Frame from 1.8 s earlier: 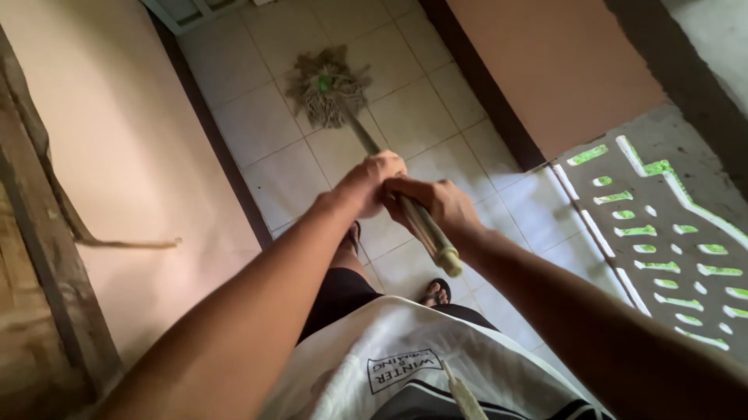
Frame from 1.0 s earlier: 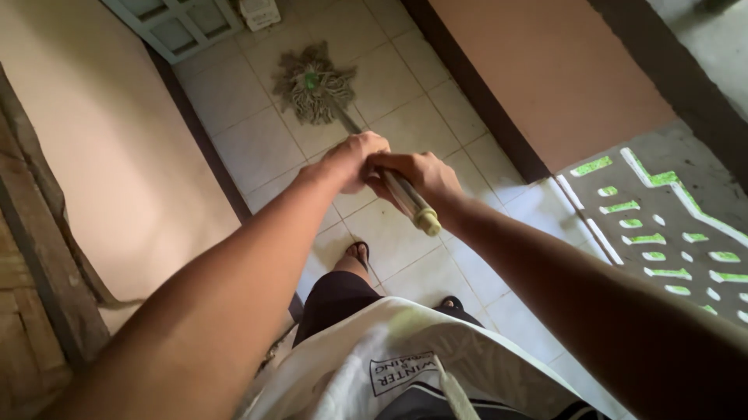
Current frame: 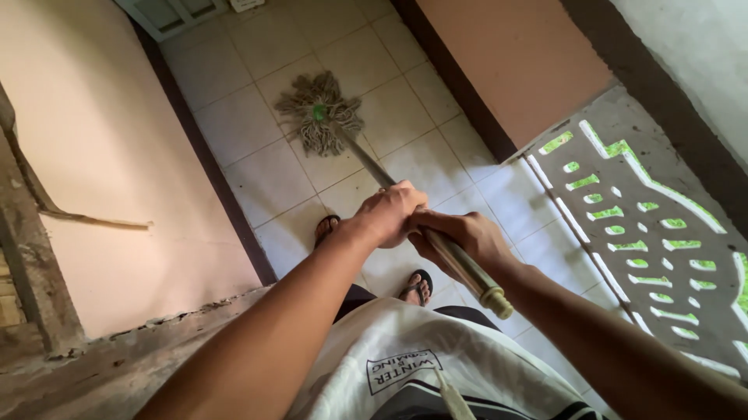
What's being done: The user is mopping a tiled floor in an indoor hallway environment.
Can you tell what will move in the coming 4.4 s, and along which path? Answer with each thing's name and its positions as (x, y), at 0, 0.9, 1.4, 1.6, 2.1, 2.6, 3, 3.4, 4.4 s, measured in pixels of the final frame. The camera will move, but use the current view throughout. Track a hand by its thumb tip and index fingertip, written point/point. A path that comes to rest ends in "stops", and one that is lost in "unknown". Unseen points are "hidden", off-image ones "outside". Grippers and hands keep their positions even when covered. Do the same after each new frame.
string mop with metal handle: (373, 167) (357, 117) (362, 132) (364, 141) (368, 155) (362, 135) (360, 114) (362, 121) (364, 150)
left hand: (415, 223)/(419, 212) (387, 169)/(391, 161) (388, 186)/(398, 178) (399, 201)/(403, 191) (408, 216)/(412, 202) (394, 193)/(402, 179) (383, 166)/(395, 155) (387, 176)/(399, 163) (397, 208)/(405, 194)
right hand: (415, 246)/(409, 225) (393, 181)/(386, 165) (393, 203)/(392, 189) (399, 214)/(396, 194) (408, 232)/(401, 209) (407, 206)/(389, 194) (399, 178)/(384, 165) (398, 188)/(389, 175) (396, 222)/(389, 206)

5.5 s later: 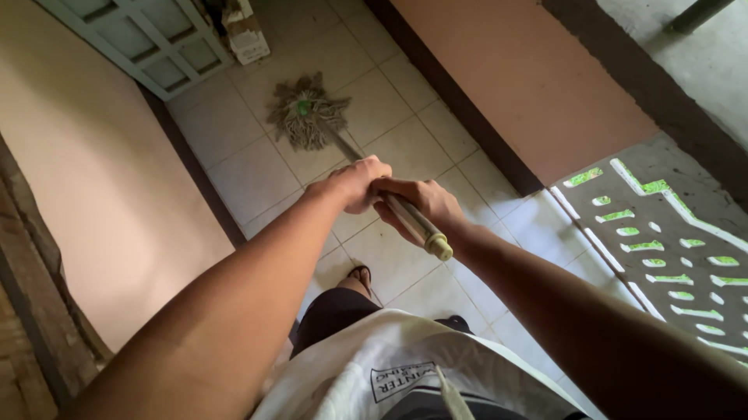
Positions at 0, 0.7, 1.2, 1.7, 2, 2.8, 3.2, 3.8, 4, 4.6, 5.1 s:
string mop with metal handle: (347, 149) (351, 177) (349, 178) (345, 152) (340, 138) (355, 176) (357, 184) (348, 167) (346, 155) (346, 152) (356, 179)
left hand: (376, 198)/(384, 187) (395, 234)/(397, 217) (388, 236)/(394, 220) (372, 206)/(379, 191) (368, 188)/(375, 178) (397, 236)/(401, 219) (394, 243)/(405, 227) (387, 225)/(394, 213) (380, 210)/(388, 199) (378, 212)/(381, 199) (397, 243)/(401, 228)
right hand: (379, 215)/(370, 196) (390, 249)/(386, 225) (378, 249)/(380, 231) (367, 212)/(366, 195) (363, 193)/(361, 179) (388, 251)/(385, 229) (390, 262)/(385, 242) (380, 243)/(375, 224) (377, 228)/(374, 209) (375, 227)/(370, 207) (391, 258)/(385, 237)

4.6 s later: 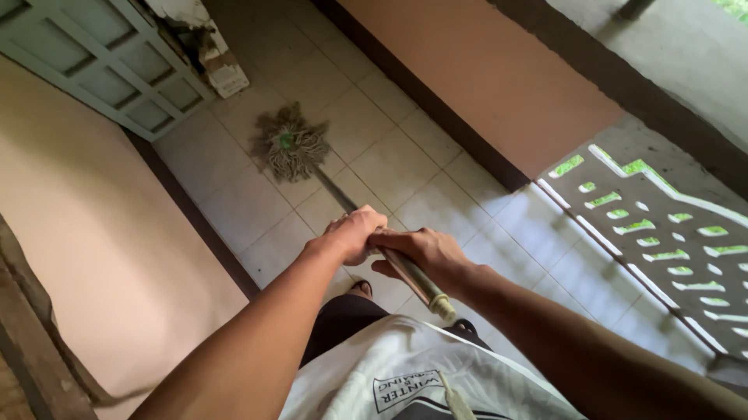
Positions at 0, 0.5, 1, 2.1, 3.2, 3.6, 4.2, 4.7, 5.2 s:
string mop with metal handle: (339, 195) (352, 222) (351, 242) (324, 187) (347, 237) (332, 211) (321, 187) (339, 220) (350, 227)
left hand: (378, 249)/(379, 235) (401, 279)/(403, 263) (397, 281)/(405, 276) (351, 207)/(362, 202) (389, 283)/(389, 272) (373, 256)/(372, 246) (354, 225)/(364, 219) (385, 264)/(385, 254) (398, 273)/(396, 264)
right hand: (377, 271)/(370, 251) (397, 303)/(389, 281) (399, 320)/(388, 304) (359, 230)/(348, 220) (394, 316)/(379, 297) (371, 277)/(366, 261) (356, 244)/(349, 231) (384, 293)/(374, 277) (398, 305)/(388, 288)

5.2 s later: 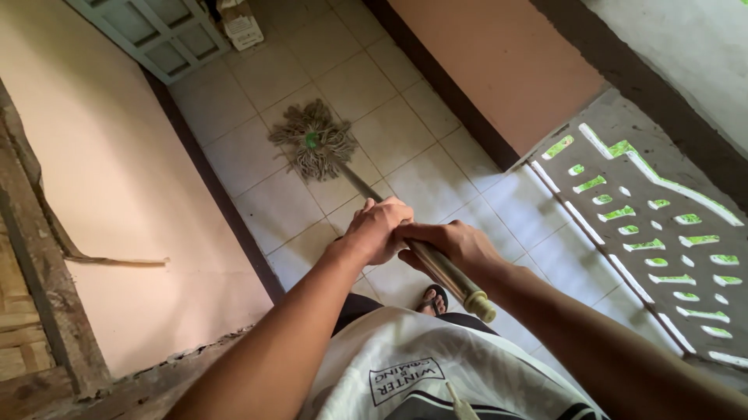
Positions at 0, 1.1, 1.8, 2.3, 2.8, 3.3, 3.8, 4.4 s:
string mop with metal handle: (362, 187) (343, 149) (356, 188) (356, 186) (340, 151) (343, 151) (365, 184) (368, 177)
left hand: (404, 238)/(403, 229) (377, 193)/(382, 189) (402, 247)/(401, 234) (393, 239)/(390, 228) (365, 203)/(367, 193) (370, 197)/(371, 187) (409, 239)/(406, 226) (408, 232)/(406, 221)
right hand: (405, 262)/(396, 246) (382, 208)/(376, 190) (405, 265)/(392, 246) (381, 263)/(383, 242) (360, 216)/(358, 195) (366, 206)/(365, 193) (400, 261)/(397, 242) (402, 254)/(404, 235)

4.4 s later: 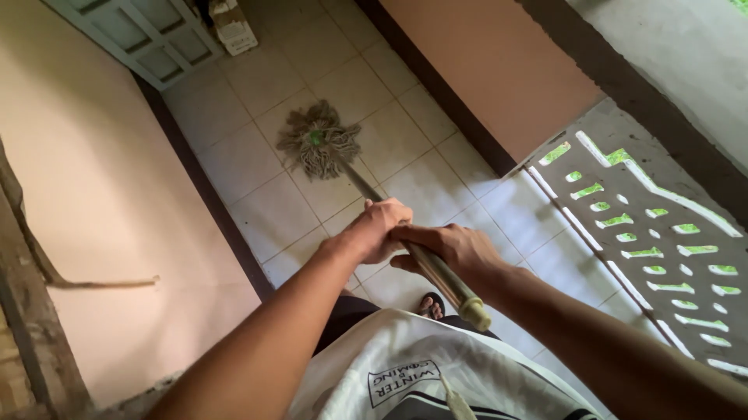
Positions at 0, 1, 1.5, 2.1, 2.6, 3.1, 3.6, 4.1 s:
string mop with metal handle: (363, 187) (334, 142) (368, 182) (370, 179) (355, 142) (365, 149) (406, 184) (423, 202)
left hand: (405, 241)/(403, 231) (365, 182)/(364, 176) (406, 229)/(405, 221) (402, 229)/(402, 215) (386, 191)/(389, 181) (394, 192)/(396, 187) (433, 222)/(437, 221) (456, 243)/(448, 245)
right hand: (398, 267)/(400, 247) (359, 206)/(355, 185) (402, 259)/(397, 238) (397, 251)/(394, 235) (381, 206)/(380, 191) (395, 208)/(391, 190) (446, 255)/(432, 238) (465, 278)/(444, 270)

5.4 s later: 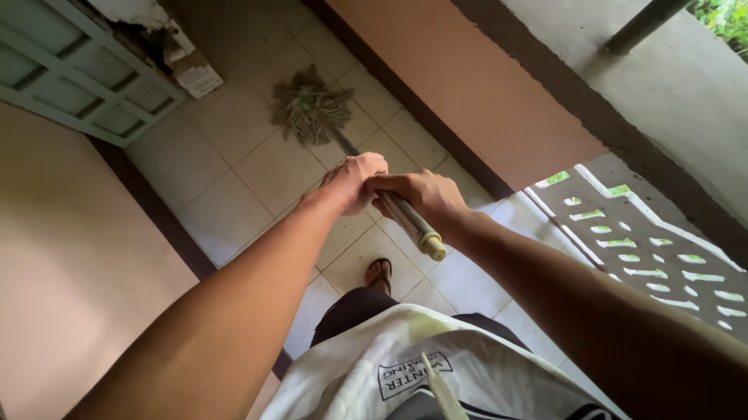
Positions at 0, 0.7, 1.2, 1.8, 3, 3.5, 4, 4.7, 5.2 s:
string mop with metal handle: (346, 145) (388, 205) (401, 212) (363, 159) (385, 207) (380, 184) (364, 137) (375, 178) (388, 196)
left hand: (375, 187)/(380, 182) (433, 253)/(431, 251) (439, 263)/(436, 257) (401, 205)/(401, 202) (432, 262)/(425, 252) (418, 233)/(416, 221) (403, 169)/(407, 166) (406, 229)/(410, 222) (428, 245)/(430, 236)
right hand: (386, 207)/(369, 197) (436, 286)/(427, 270) (444, 296)/(430, 284) (408, 231)/(391, 210) (423, 312)/(428, 265) (419, 250)/(416, 236) (403, 174)/(399, 168) (408, 256)/(409, 234) (429, 265)/(426, 249)

